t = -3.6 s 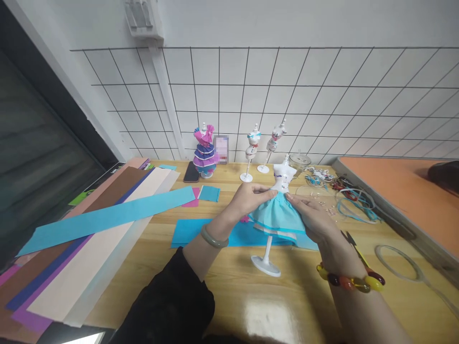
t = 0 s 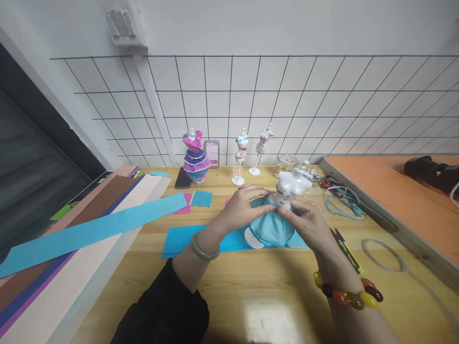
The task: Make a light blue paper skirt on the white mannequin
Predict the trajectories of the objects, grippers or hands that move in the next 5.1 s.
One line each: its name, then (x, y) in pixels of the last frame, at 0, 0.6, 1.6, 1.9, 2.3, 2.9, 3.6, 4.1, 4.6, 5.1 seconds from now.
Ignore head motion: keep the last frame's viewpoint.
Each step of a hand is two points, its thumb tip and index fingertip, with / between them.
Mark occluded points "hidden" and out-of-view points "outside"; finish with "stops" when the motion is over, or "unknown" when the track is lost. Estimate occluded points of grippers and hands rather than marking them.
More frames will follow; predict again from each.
white mannequin with light blue skirt: (277, 214) (270, 198) (267, 187) stops
small light blue paper sheet: (298, 242) (298, 242) (298, 242) (298, 242) (292, 230) (316, 259) (320, 248) (297, 194) hidden hidden
left hand: (277, 209)/(276, 197) (267, 194)/(263, 180) (252, 185)/(254, 176) (254, 186)/(257, 178) (264, 194)/(268, 189) (297, 249)/(293, 251) (282, 245)/(282, 237) (289, 272)/(284, 259) (270, 260)/(268, 251) (240, 222)/(238, 221)
right hand: (277, 209)/(273, 209) (272, 198)/(269, 187) (283, 193)/(287, 179) (290, 242)/(289, 224) (302, 243)/(295, 239) (319, 252)/(318, 256) (314, 241)/(314, 252) (308, 189)/(305, 190) (302, 195)/(301, 196) (291, 250)/(284, 244)

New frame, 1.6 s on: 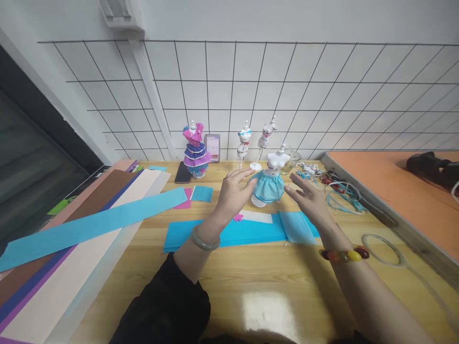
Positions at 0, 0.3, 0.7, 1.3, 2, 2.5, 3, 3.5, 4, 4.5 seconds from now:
small light blue paper sheet: (298, 226) (298, 226) (301, 227) (338, 260) (337, 247) (301, 189) hidden hidden hidden hidden
white paper with blue edge: (257, 217) (257, 217) (257, 217) (257, 217) (257, 217) (257, 217) (257, 217) (257, 217) (244, 205) (250, 205)
pink paper flower: (238, 218) (238, 218) (238, 218) (238, 218) (238, 218) (238, 218) (238, 218) (238, 218) (231, 209) hidden
wide bright blue paper strip: (241, 232) (241, 232) (241, 232) (241, 232) (241, 232) (241, 232) (241, 232) (241, 232) (246, 235) (252, 239)
left hand: (255, 180)/(257, 171) (257, 181)/(260, 172) (268, 190)/(271, 184) (299, 244)/(295, 246) (284, 240)/(283, 232) (290, 267)/(285, 254) (272, 254)/(269, 246) (241, 217)/(239, 216) (230, 204)/(233, 204) (240, 207)/(240, 202)
right hand: (286, 188)/(289, 174) (291, 237)/(291, 219) (303, 238)/(297, 234) (321, 247)/(320, 251) (316, 237)/(316, 247) (310, 185)/(307, 185) (304, 191)/(302, 191) (291, 245)/(285, 239) (298, 251)/(288, 244) (302, 267)/(294, 258)

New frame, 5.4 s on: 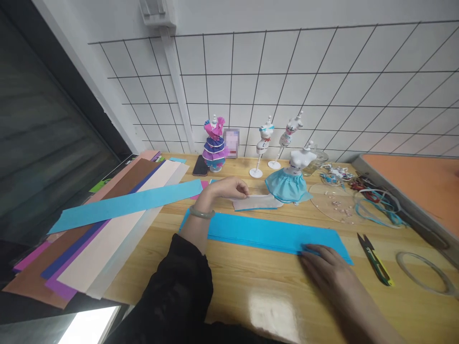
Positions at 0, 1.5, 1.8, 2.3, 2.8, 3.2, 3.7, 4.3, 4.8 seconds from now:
white paper with blue edge: (257, 203) (312, 233) (311, 237) (311, 238) (311, 237) (312, 237) (326, 231) (304, 263) (298, 238)
pink paper flower: hidden (247, 224) (247, 224) (247, 225) (239, 204) (239, 202) stops
left hand: (246, 199)/(248, 200) (250, 225)/(250, 216) (244, 223)/(248, 219) (243, 221)/(252, 219) (236, 202)/(243, 199) (279, 225)/(272, 218) (303, 229)/(301, 223) (308, 242)/(308, 231) (318, 230)/(304, 233)
right hand: (306, 264)/(300, 257) (319, 230)/(320, 229) (316, 234)/(316, 233) (315, 235)/(316, 232) (317, 236)/(317, 239) (317, 235)/(318, 232) (341, 243)/(342, 236) (307, 246)/(301, 243) (328, 240)/(324, 237)

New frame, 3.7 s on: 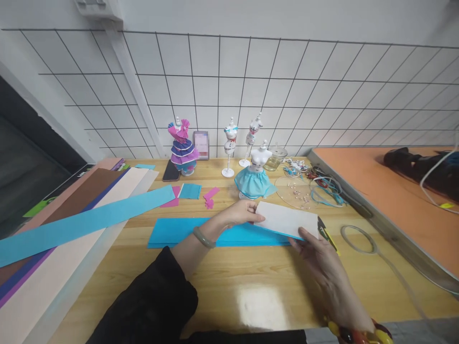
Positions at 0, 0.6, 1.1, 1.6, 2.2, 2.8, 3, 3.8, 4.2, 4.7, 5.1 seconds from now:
white paper with blue edge: (286, 221) (268, 254) (263, 231) (258, 238) (257, 245) (254, 245) (255, 244) (253, 245) (254, 248) stops
black and yellow thread snips: (327, 235) (327, 235) (327, 235) (328, 233) (298, 246) (288, 242) (287, 241) (286, 240) stops
left hand: (268, 222)/(267, 217) (272, 234)/(272, 223) (279, 221)/(269, 226) (277, 233)/(273, 226) (280, 238)/(269, 236) (278, 238)/(267, 237) (278, 238)/(266, 236) (279, 238)/(267, 237) (279, 243)/(271, 243) stops
right hand: (299, 229)/(300, 222) (271, 238)/(267, 235) (289, 228)/(288, 226) (331, 241)/(327, 236) (300, 244)/(294, 255) (290, 240)/(292, 256) (290, 240)/(293, 257) (287, 239)/(291, 256) (286, 241)/(283, 253) (285, 241)/(276, 243) (285, 240)/(276, 245)

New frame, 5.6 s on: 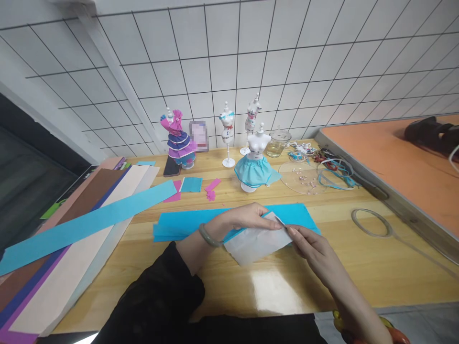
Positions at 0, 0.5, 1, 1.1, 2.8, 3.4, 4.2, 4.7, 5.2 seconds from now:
small light blue paper sheet: (275, 176) (275, 176) (275, 176) (275, 176) (275, 176) (275, 176) (275, 176) (275, 176) (306, 193)
white paper with blue edge: (257, 241) (256, 241) (258, 244) (258, 244) (264, 235) (272, 228) (267, 232) (246, 222) (246, 215)
black and yellow thread snips: (285, 226) (285, 225) (282, 225) (282, 225) (339, 225) (346, 236) stops
left hand: (285, 229)/(277, 233) (284, 225)/(278, 229) (285, 231)/(276, 234) (285, 231)/(277, 234) (272, 221)/(273, 218) (276, 208)/(276, 206) (273, 223)/(272, 223) (249, 215)/(247, 210) (245, 206)/(246, 203)
right hand: (288, 228)/(287, 242) (289, 229)/(282, 235) (284, 227)/(276, 229) (284, 227)/(275, 229) (338, 229)/(343, 224) (272, 233)/(268, 227) (287, 210)/(282, 207) (263, 184)/(263, 180) (324, 194)/(327, 186)

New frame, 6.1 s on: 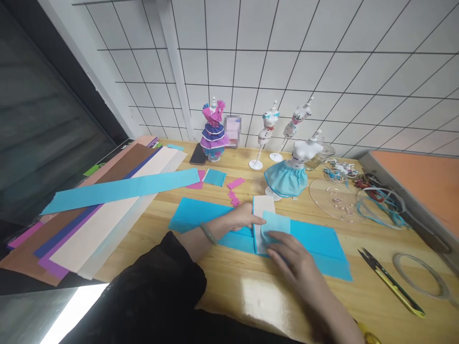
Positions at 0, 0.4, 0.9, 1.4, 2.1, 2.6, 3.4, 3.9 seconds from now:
small light blue paper sheet: (276, 227) (275, 234) (278, 227) (301, 211) (270, 218) (269, 220) (285, 224) (298, 221)
white paper with blue edge: (263, 216) (262, 215) (263, 230) (263, 232) (262, 239) (262, 237) (262, 234) (266, 228)
left hand: (270, 225)/(267, 218) (269, 219)/(268, 213) (270, 220)/(271, 219) (269, 223)/(271, 218) (264, 204)/(268, 214) unknown
right hand: (274, 251)/(268, 246) (289, 227)/(290, 215) (289, 223)/(292, 209) (314, 220)/(315, 221) (287, 239)/(278, 232) (288, 238)/(278, 232) (294, 223)/(296, 227) (303, 220)/(304, 224)

